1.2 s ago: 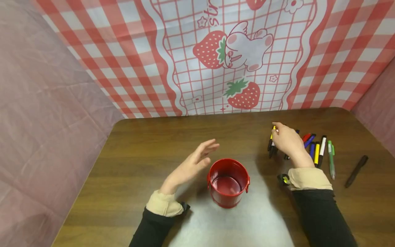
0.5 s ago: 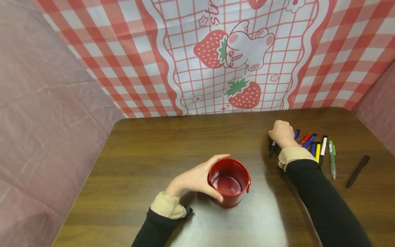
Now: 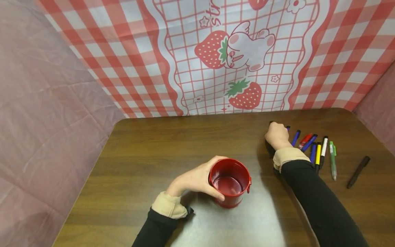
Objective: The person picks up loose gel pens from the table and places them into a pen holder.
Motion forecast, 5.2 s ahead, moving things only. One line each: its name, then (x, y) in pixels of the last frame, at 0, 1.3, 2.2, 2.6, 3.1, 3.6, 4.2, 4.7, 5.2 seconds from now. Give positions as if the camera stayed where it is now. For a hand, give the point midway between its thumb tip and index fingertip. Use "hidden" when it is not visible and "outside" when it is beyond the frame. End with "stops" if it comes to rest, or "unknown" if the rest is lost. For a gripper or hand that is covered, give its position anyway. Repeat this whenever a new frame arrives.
yellow gel pen: (270, 134) (271, 125) (273, 124) (274, 128) (266, 136) (255, 148) (243, 160) (241, 166) (237, 173)
right hand: (274, 132) (275, 119) (278, 120) (278, 121) (271, 124) (264, 133) (249, 148) (247, 153) (242, 161)

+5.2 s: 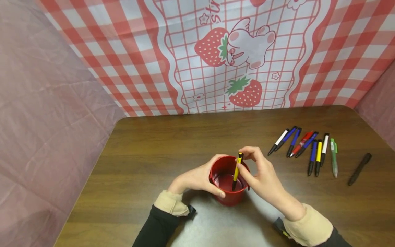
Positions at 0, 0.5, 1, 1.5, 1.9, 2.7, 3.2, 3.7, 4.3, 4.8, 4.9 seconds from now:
right hand: (243, 158) (242, 160) (241, 160) (242, 158) (247, 149) (276, 131) (284, 134) (285, 134) (288, 132) stops

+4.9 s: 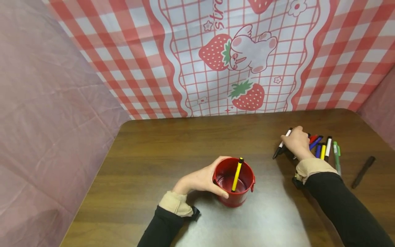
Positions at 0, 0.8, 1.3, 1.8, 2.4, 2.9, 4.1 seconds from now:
white gel pen: (283, 143) (289, 141) (291, 140) (290, 139) (287, 137) (281, 138) (251, 160)
right hand: (292, 134) (298, 131) (298, 131) (296, 133) (291, 133) (283, 133) (256, 156)

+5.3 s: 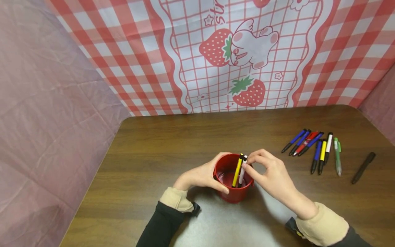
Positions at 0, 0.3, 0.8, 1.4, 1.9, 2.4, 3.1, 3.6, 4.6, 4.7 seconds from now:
yellow gel pen: (238, 171) (238, 170) (229, 169) stops
blue gel pen: (295, 140) (295, 140) (295, 140) (295, 140) (295, 140) (295, 140) (282, 144) (285, 137) (281, 130) (282, 129)
right hand: (247, 166) (247, 168) (249, 167) (261, 149) (285, 134) (295, 134) (297, 137) (296, 136) (290, 131) (291, 129)

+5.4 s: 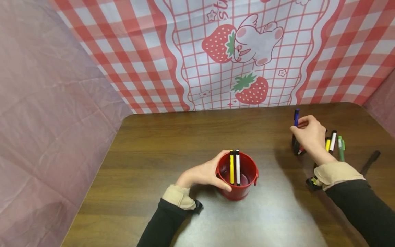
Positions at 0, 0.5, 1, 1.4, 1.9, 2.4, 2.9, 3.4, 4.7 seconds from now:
blue gel pen: (295, 126) (290, 125) (287, 125) (282, 130) (269, 142) (255, 149) (248, 158) (245, 162) (245, 167)
right hand: (298, 124) (292, 121) (286, 123) (278, 128) (266, 139) (253, 146) (246, 153) stops

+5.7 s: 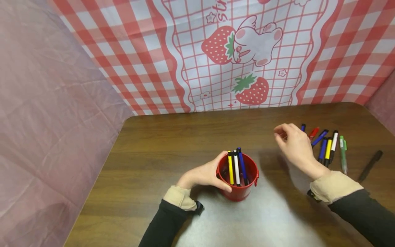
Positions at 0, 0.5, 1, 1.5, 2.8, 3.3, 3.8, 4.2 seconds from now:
blue gel pen: (302, 130) (302, 130) (298, 137) (295, 138) (301, 136) (307, 133) (302, 133) hidden
right hand: (279, 133) (302, 130) (304, 133) (303, 133) (307, 130) (314, 126) (313, 129) (304, 129)

